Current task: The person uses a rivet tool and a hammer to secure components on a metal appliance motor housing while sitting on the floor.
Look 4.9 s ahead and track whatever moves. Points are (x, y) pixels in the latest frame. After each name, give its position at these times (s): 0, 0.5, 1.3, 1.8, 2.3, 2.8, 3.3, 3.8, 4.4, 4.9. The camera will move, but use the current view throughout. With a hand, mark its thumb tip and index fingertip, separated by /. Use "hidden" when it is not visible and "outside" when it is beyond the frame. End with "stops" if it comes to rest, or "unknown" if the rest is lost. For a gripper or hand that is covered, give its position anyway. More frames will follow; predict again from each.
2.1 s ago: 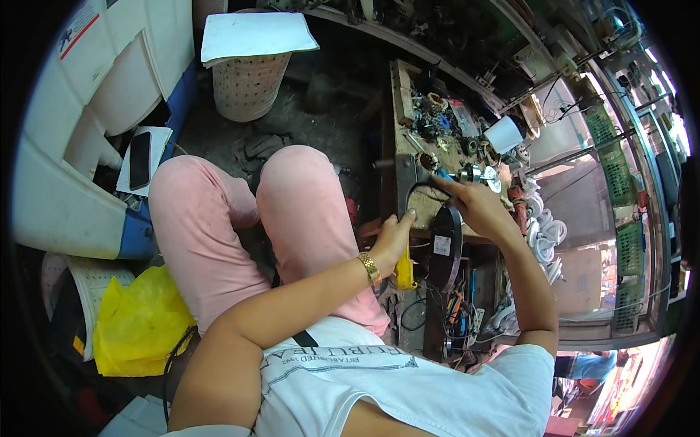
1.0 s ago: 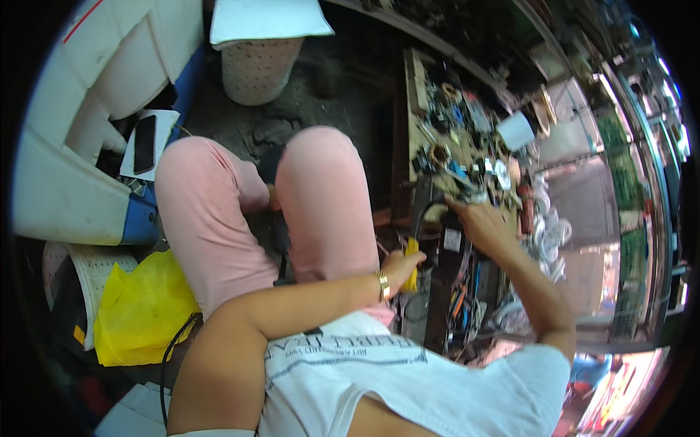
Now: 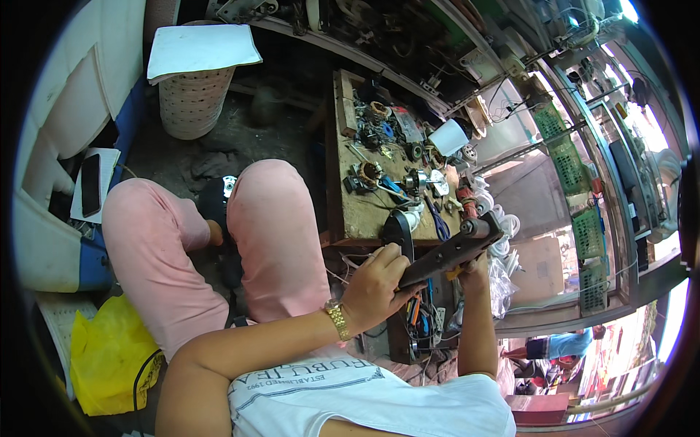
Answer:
yellow-handled rivet gun: (451, 251) (423, 198) (433, 208) (433, 227) (435, 225) (407, 235) (420, 241) (410, 266) (411, 281) (424, 279)
left hand: (425, 285)/(405, 271) (404, 247)/(390, 231) (415, 257)/(402, 239) (409, 273)/(399, 251) (409, 269)/(396, 249) (377, 280)/(363, 255) (377, 289)/(377, 264) (383, 302)/(377, 281) (437, 222)/(437, 196) (453, 251)/(444, 221)
right hand: (472, 269)/(455, 252) (465, 227)/(438, 210) (436, 230)/(394, 199) (445, 244)/(398, 212) (446, 246)/(402, 220) (415, 257)/(368, 213) (410, 284)/(383, 217) (434, 268)/(410, 242) (445, 289)/(416, 262) (445, 288)/(417, 257)

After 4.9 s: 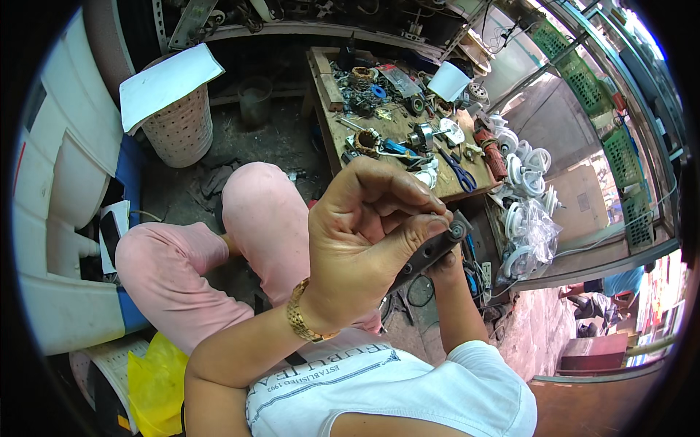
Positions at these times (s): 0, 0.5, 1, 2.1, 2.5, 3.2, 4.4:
yellow-handled rivet gun: (429, 253) (439, 247) (440, 244) (436, 237) (436, 237) (409, 215) (404, 221)
small silver rivet: hidden (419, 216) hidden hidden hidden (388, 153) (368, 172)
left hand: (435, 226)/(406, 191) (442, 228)/(424, 202) (445, 229)/(425, 203) (426, 206)/(421, 212) (432, 212)/(405, 222) (365, 140)/(377, 135) (347, 159)/(349, 160)
right hand: (452, 263)/(421, 227) (453, 258)/(424, 222) (447, 256)/(420, 215) (434, 256)/(418, 214) (438, 255)/(420, 211) (428, 224)/(413, 213) (408, 235)/(414, 190)

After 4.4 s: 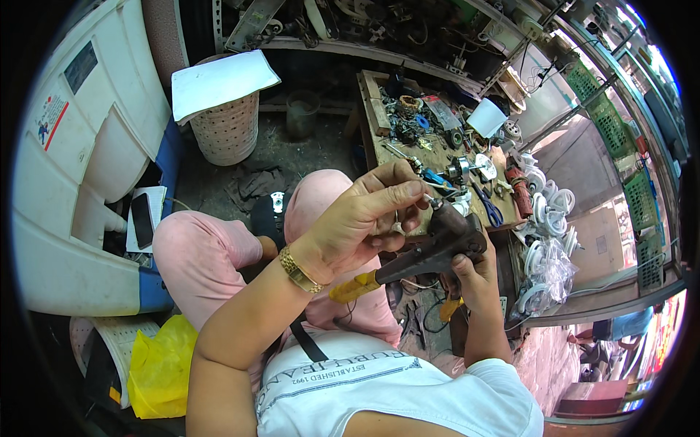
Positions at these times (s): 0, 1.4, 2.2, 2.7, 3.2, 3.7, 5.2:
yellow-handled rivet gun: (443, 245) (439, 247) (444, 252) (357, 253) (280, 145) (257, 163) (269, 249)
small silver rivet: (428, 199) (420, 198) (431, 203) (310, 201) (193, 44) (238, 80) (245, 193)
left hand: (412, 185)/(412, 187) (407, 187)/(414, 187) (414, 189)/(437, 200) (379, 243)/(387, 201) (290, 102)/(300, 61) (274, 135)/(277, 106) (284, 231)/(277, 202)
right hand: (447, 257)/(454, 218) (446, 255)/(451, 217) (452, 259)/(449, 226) (372, 235)/(390, 197) (500, 189)/(501, 188) (494, 186)/(497, 185) (410, 343)/(412, 340)

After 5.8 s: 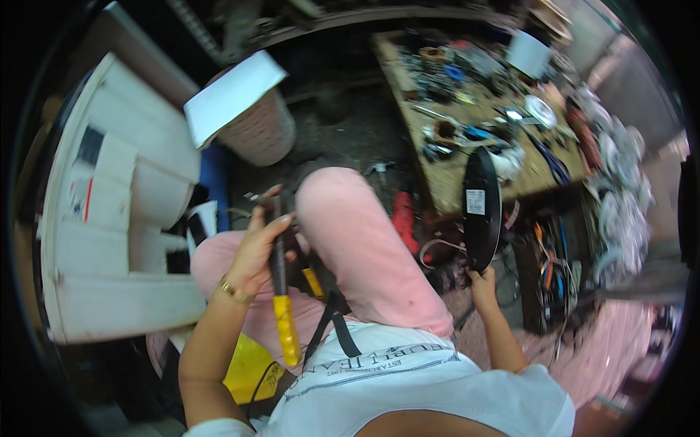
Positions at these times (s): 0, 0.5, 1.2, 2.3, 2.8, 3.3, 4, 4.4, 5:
yellow-handled rivet gun: (278, 246) (258, 205) (248, 211) (267, 229) (268, 227) (259, 216) (211, 169) (226, 110) (293, 132)
claw hammer: (381, 172) (381, 172) (366, 140) (281, 122) (275, 127) (318, 100) hidden hidden hidden
small silver rivet: (259, 190) (262, 178) (272, 172) (281, 159) (279, 160) (247, 156) (197, 152) (207, 100) hidden
left hand: (291, 216)/(282, 187) (284, 186)/(272, 167) (288, 181)/(275, 165) (296, 174)/(279, 156) (294, 174)/(279, 157) (281, 177)/(269, 161) (233, 145)/(239, 110) (241, 78)/(251, 58) (300, 144)/(306, 146)
right hand: (472, 266)/(469, 264) (401, 209)/(399, 208) (368, 156)/(370, 157) (300, 143)/(288, 125) (297, 141)/(283, 122) (328, 130)/(328, 119) (350, 140)/(345, 140) (288, 121)/(275, 132) (316, 136)/(319, 138)

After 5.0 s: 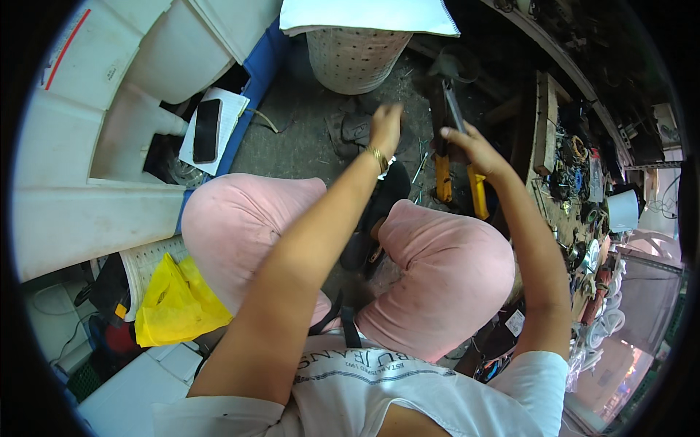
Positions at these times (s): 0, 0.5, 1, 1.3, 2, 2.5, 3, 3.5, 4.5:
yellow-handled rivet gun: (448, 126) (418, 180) (414, 177) (408, 180) (440, 180) (423, 175) (434, 176) stops
left hand: (405, 109)/(406, 111) (417, 195)/(407, 185) (418, 177)/(408, 184) (419, 180)/(413, 186) (380, 169)/(376, 154) (379, 185)/(386, 155) (380, 185)/(384, 154) (379, 187)/(382, 157) (392, 170)/(384, 158)
right hand: (445, 131)/(438, 128) (418, 195)/(416, 194) (414, 197)/(414, 187) (413, 207)/(416, 188) (427, 186)/(448, 184) (432, 172)/(447, 173) (407, 242)/(425, 219) (420, 226)/(425, 221) (458, 263)/(462, 240)

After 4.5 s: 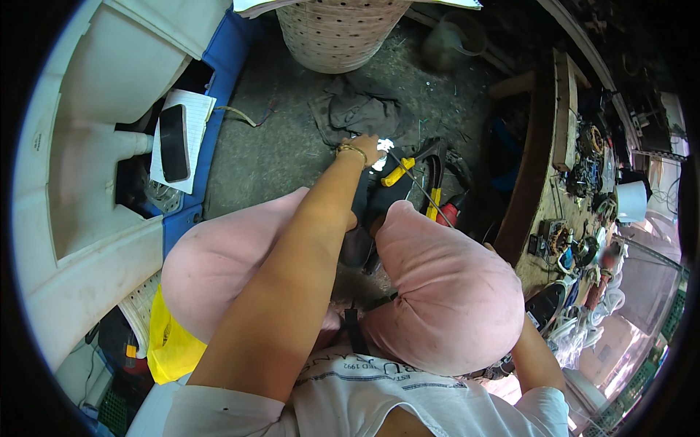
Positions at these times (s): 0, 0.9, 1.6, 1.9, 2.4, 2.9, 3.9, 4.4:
long screwdriver: (429, 199) (431, 198) (411, 191) (403, 183) (425, 196) (404, 185) (456, 185) (454, 170)
right hand: (468, 269)/(471, 240) (466, 260)/(469, 229) (424, 272)/(428, 254) (444, 270)/(449, 256) (459, 278)/(468, 268) (445, 292)/(450, 281) (492, 211)/(482, 190) (504, 200)/(487, 181)

